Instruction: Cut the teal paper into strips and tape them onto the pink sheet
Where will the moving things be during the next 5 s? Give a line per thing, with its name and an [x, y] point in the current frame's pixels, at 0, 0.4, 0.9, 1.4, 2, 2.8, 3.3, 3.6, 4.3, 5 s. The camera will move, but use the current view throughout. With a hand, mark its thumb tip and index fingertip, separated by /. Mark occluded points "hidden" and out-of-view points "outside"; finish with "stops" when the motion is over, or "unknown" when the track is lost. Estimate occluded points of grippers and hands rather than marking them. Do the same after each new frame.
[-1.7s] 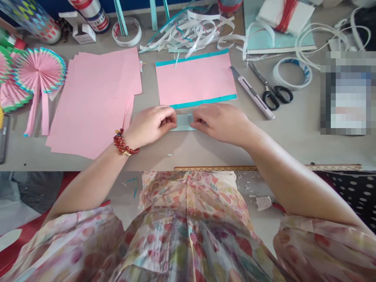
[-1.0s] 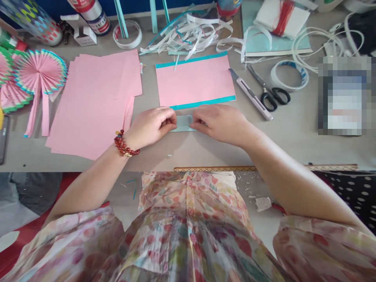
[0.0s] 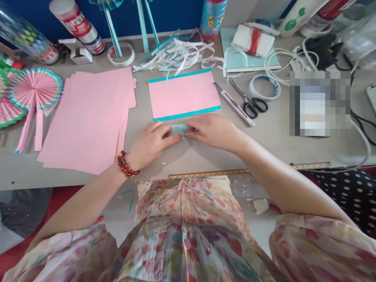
light teal folded paper strip: [179, 130] [183, 131] [183, 131] [183, 131] [189, 131] [189, 130] [189, 130] [188, 131] [188, 131] [189, 127]
left hand: [171, 138]/[178, 137] [172, 138]/[181, 137] [176, 138]/[180, 139] [174, 139]/[181, 138] [185, 149]/[193, 136] [184, 149]/[192, 137] [185, 151]/[192, 137] [176, 154]/[179, 136] [167, 160]/[169, 138] [184, 149]/[199, 135]
right hand: [189, 133]/[192, 134] [200, 130]/[204, 134] [200, 131]/[204, 135] [199, 131]/[202, 135] [206, 131]/[213, 133] [212, 130]/[217, 132] [213, 141]/[201, 137] [206, 153]/[203, 135] [204, 163]/[204, 133] [192, 162]/[197, 134]

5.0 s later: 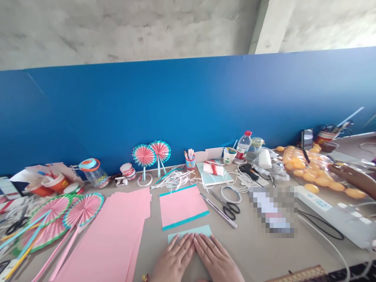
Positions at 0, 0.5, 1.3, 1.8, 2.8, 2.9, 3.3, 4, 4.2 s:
light teal folded paper strip: [190, 233] [191, 241] [189, 221] [188, 230] [177, 237] stops
left hand: [189, 261]/[198, 242] [175, 280]/[174, 242] [174, 236]/[182, 228] [177, 237]/[184, 229] [170, 236]/[170, 242] stops
right hand: [199, 281]/[195, 241] [208, 265]/[199, 239] [190, 228]/[188, 226] [195, 235]/[190, 234] [185, 240]/[189, 238] stops

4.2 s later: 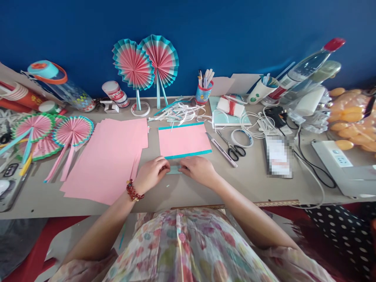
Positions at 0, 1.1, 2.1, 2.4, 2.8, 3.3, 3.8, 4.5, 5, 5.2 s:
light teal folded paper strip: [175, 168] [174, 167] [182, 168] [181, 169] [182, 169] [183, 168] [187, 168] [190, 168] stops
left hand: [168, 168]/[168, 172] [168, 168]/[168, 171] [172, 173]/[176, 174] [172, 173]/[176, 174] [172, 173]/[176, 174] [177, 176]/[178, 175] [186, 182]/[191, 171] stops
right hand: [181, 169]/[184, 169] [181, 169]/[184, 169] [191, 167]/[195, 168] [191, 168]/[195, 168] [190, 168]/[194, 168] [190, 168]/[194, 168] [204, 166]/[206, 169] stops

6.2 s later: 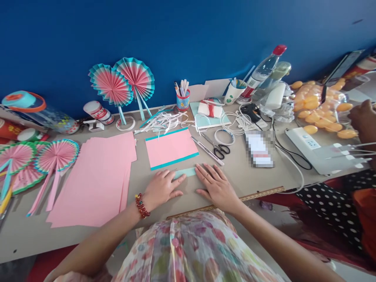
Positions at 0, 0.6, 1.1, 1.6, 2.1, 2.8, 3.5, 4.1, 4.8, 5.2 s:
light teal folded paper strip: [181, 173] [177, 176] [173, 176] [173, 179] [171, 182] [167, 181] stops
left hand: [182, 194]/[184, 176] [153, 193]/[154, 183] [164, 182]/[165, 174] [165, 181]/[166, 179] [160, 188]/[164, 187] [159, 181]/[156, 184] [159, 181]/[154, 184] [159, 181]/[154, 184] [156, 181]/[153, 184] [155, 182]/[152, 184]
right hand: [197, 190]/[194, 170] [197, 184]/[193, 169] [186, 176]/[181, 171] [186, 176]/[183, 178] [184, 183]/[181, 183] [175, 179]/[178, 180] stops

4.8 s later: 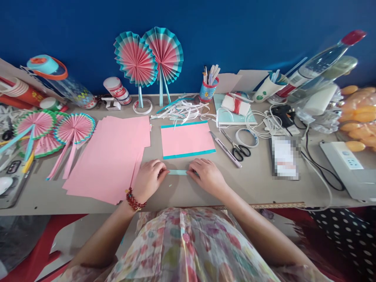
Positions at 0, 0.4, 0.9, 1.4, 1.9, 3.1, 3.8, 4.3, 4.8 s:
light teal folded paper strip: [177, 172] [178, 173] [178, 172] [178, 173] [179, 172] [186, 173] [190, 172] stops
left hand: [168, 170]/[164, 173] [167, 171]/[164, 172] [167, 171]/[168, 171] [167, 174]/[176, 174] [169, 175]/[175, 175] [183, 186]/[186, 176] [184, 188]/[188, 174] [185, 190]/[190, 175] [188, 192]/[192, 174]
right hand: [189, 172]/[192, 173] [189, 172]/[192, 173] [189, 171]/[192, 173] [189, 172]/[192, 173] [189, 172]/[192, 172] [190, 171]/[192, 172] [209, 171]/[211, 174] stops

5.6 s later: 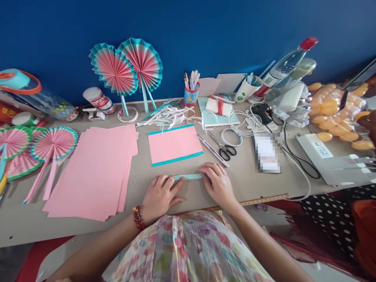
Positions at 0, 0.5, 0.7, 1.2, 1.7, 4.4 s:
left hand: [181, 198]/[183, 178] [180, 197]/[183, 179] [180, 197]/[183, 179] [174, 201]/[173, 180] [174, 195]/[181, 179] unknown
right hand: [203, 175]/[198, 172] [194, 189]/[187, 177] [204, 187]/[197, 176] [207, 187]/[199, 176] [206, 188]/[199, 176] [189, 177]/[193, 175]

